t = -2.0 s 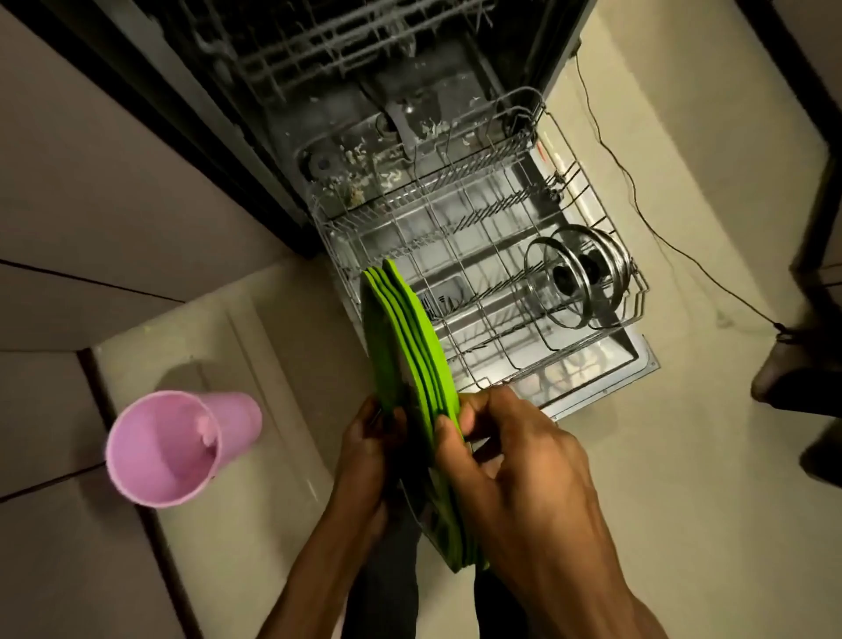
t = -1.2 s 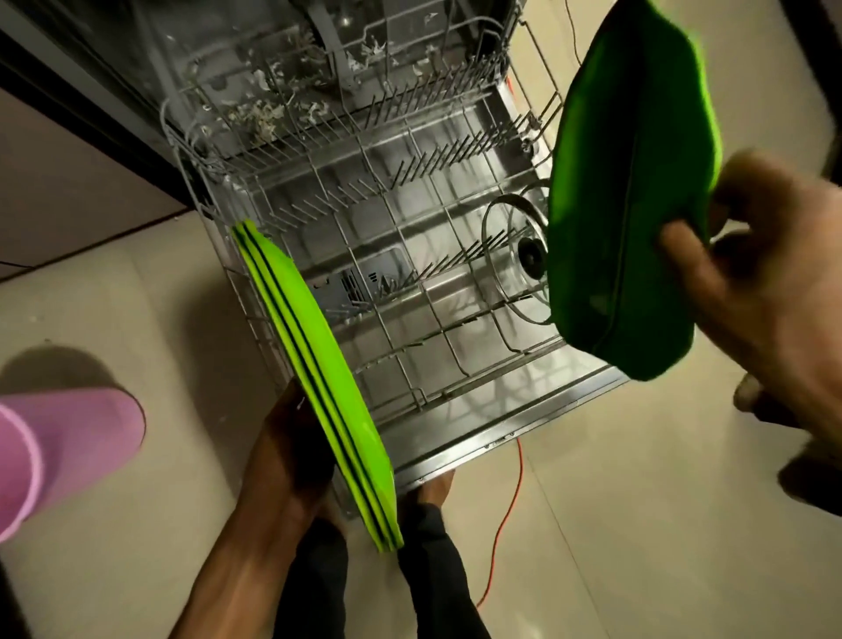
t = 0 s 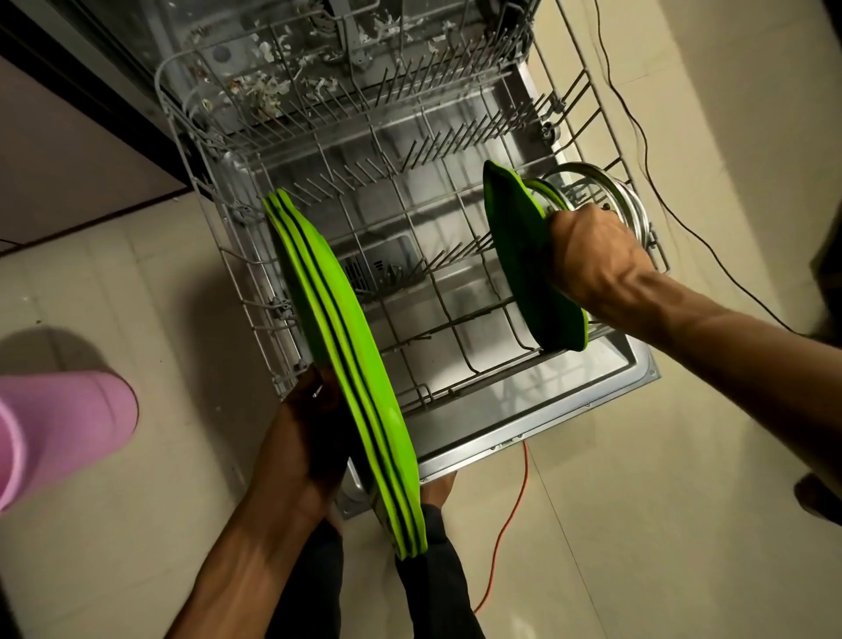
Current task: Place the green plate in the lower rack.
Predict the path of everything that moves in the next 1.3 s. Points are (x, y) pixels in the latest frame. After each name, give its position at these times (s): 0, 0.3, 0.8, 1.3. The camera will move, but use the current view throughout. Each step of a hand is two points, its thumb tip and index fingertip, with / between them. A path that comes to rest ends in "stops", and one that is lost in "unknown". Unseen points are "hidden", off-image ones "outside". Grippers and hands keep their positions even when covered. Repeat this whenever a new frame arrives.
green leaf-shaped plate: (530, 257) (517, 265) (509, 268) (508, 268)
green leaf-shaped plate: (354, 373) (360, 376) (361, 381) (353, 390)
green leaf-shaped plate: (335, 377) (341, 380) (343, 385) (335, 395)
left hand: (343, 372)/(359, 357) (344, 392)/(361, 355) (337, 377)/(357, 368) (342, 399)/(358, 364)
right hand: (551, 235)/(551, 249) (541, 234)/(532, 230) (530, 235)/(531, 238) (531, 245)/(528, 246)

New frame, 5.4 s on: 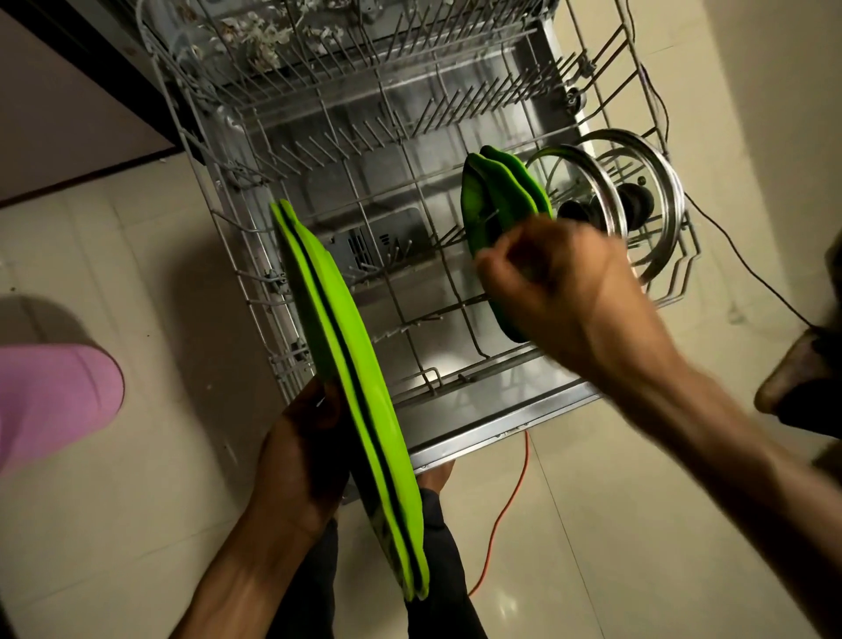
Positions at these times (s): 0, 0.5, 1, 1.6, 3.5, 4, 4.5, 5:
green leaf-shaped plate: (371, 389) (469, 318) (592, 229) (529, 230) (468, 260) stops
green leaf-shaped plate: (346, 398) (349, 388) (351, 380) (353, 389) (547, 244) (492, 263) (492, 275) (466, 284)

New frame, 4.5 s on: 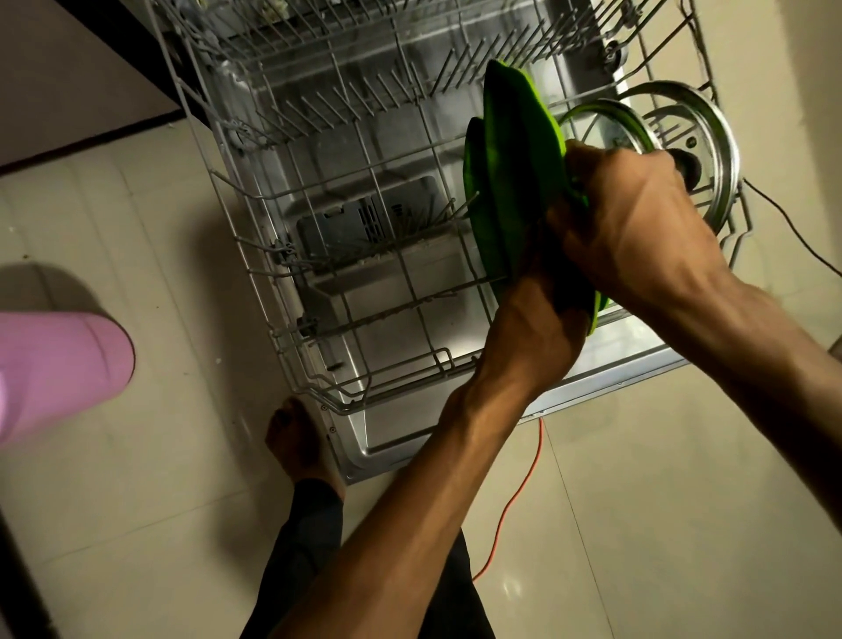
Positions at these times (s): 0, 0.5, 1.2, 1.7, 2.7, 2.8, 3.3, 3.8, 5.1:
green leaf-shaped plate: (533, 191) (495, 212) (494, 221) (469, 200) stops
left hand: (578, 289)/(579, 272) (540, 298)/(551, 302) (542, 298)/(547, 270) (491, 310)/(464, 254) unknown
right hand: (557, 194)/(563, 181) (529, 218)/(534, 199) (540, 269)/(549, 266) (510, 278)/(527, 251) unknown

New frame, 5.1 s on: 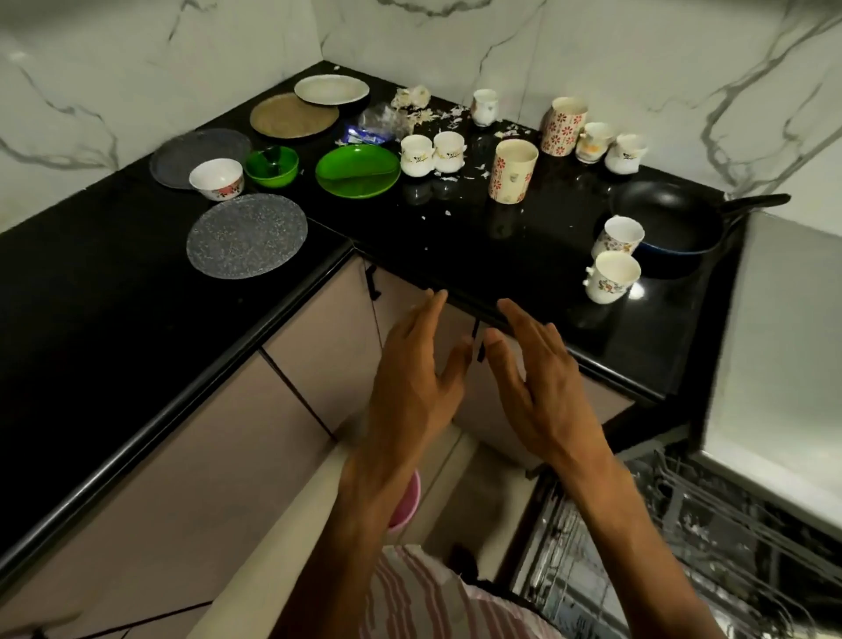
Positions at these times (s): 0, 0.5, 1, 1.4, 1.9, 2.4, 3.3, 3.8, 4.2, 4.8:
round green plate: (358, 171) (358, 171) (358, 171) (358, 171) (356, 169) (394, 202) (572, 372) (569, 455) (561, 574) outside
left hand: (472, 341)/(441, 284) (444, 273)/(415, 241) (394, 208)/(375, 194) (381, 194)/(362, 183) (365, 210)/(349, 209) (370, 234)/(370, 220) (511, 346)/(519, 349) (513, 405)/(517, 413) (521, 503)/(522, 496) outside
right hand: (499, 333)/(501, 297) (463, 259)/(461, 240) (403, 196)/(400, 211) (393, 191)/(387, 200) (378, 186)/(377, 193) (438, 236)/(429, 242) (603, 394)/(585, 398) (611, 472)/(591, 505) (612, 618)/outside outside

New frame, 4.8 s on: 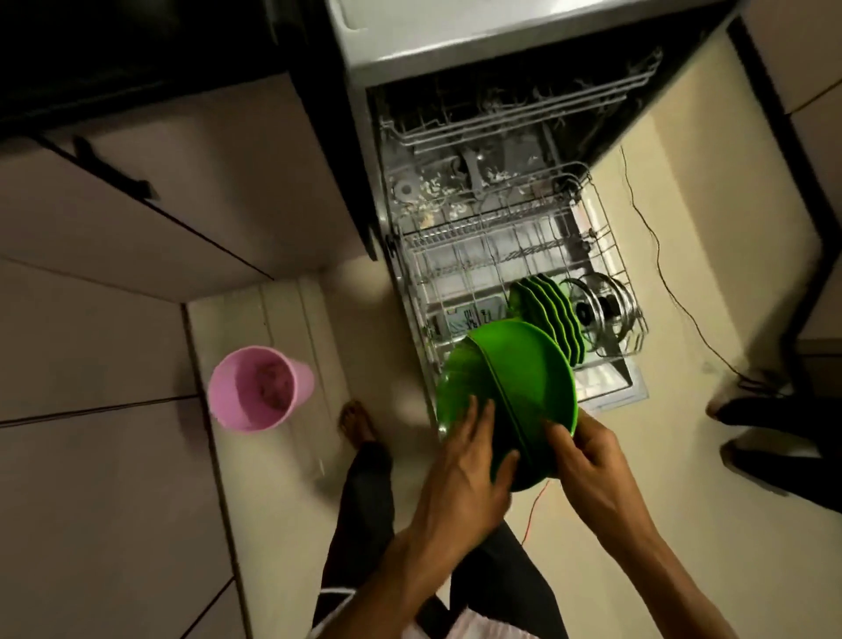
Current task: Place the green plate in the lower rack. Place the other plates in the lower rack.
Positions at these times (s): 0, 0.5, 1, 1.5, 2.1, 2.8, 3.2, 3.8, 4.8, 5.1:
round green plate: (508, 399) (575, 351) (563, 335) (545, 325) (535, 325) (534, 325) (531, 318) (531, 318) hidden hidden
left hand: (528, 447)/(492, 392) (580, 387)/(573, 361) (573, 367)/(571, 348) (554, 352)/(561, 352) (541, 346)/(543, 355) (534, 347)/(534, 340) (527, 353)/(517, 329) (481, 323)/(458, 283) outside outside
right hand: (554, 424)/(534, 427) (597, 381)/(591, 366) (577, 350)/(578, 343) (555, 333)/(561, 329) (539, 330)/(544, 327) (538, 329)/(547, 318) (539, 340)/(549, 324) (503, 306)/(499, 263) outside outside

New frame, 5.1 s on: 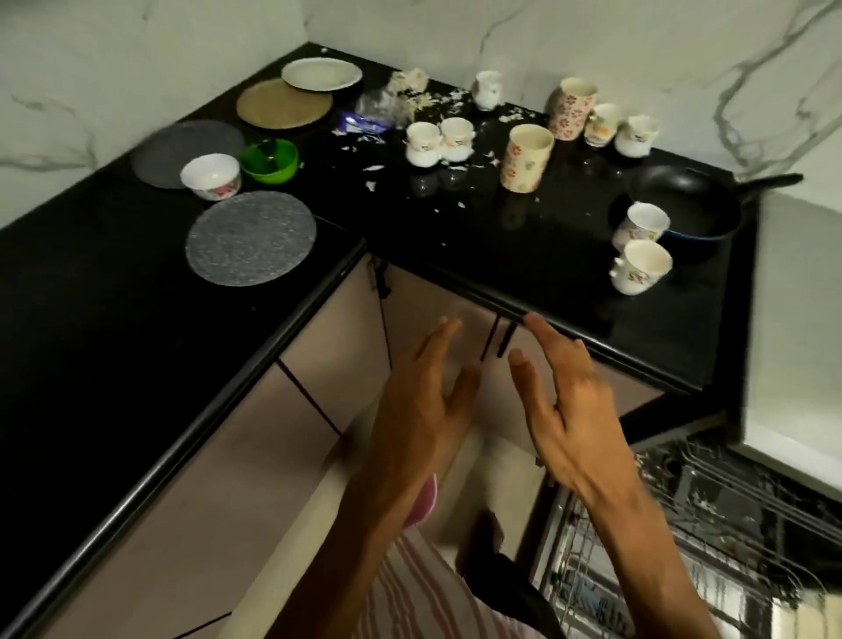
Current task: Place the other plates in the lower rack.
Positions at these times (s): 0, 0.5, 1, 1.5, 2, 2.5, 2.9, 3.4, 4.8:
grey speckled plate: (250, 238) (250, 238) (250, 238) (250, 238) (250, 238) (299, 227) (372, 201) (365, 201) hidden
grey speckled plate: (185, 150) (185, 150) (185, 150) (185, 150) (185, 150) (185, 150) (185, 150) (197, 151) (373, 200)
left hand: (481, 366)/(460, 317) (462, 268)/(430, 242) (449, 221)/(420, 199) (361, 176)/(341, 177) (289, 211)/(272, 210) (333, 219)/(319, 207) (196, 186)/(196, 188) (162, 174)/(145, 189) (319, 201)/(308, 191)
right hand: (520, 356)/(523, 314) (508, 228)/(489, 209) (484, 184)/(466, 174) (379, 148)/(371, 146) (296, 198)/(302, 192) (347, 192)/(344, 189) (403, 175)/(404, 164) (370, 193)/(372, 188) (416, 173)/(414, 156)

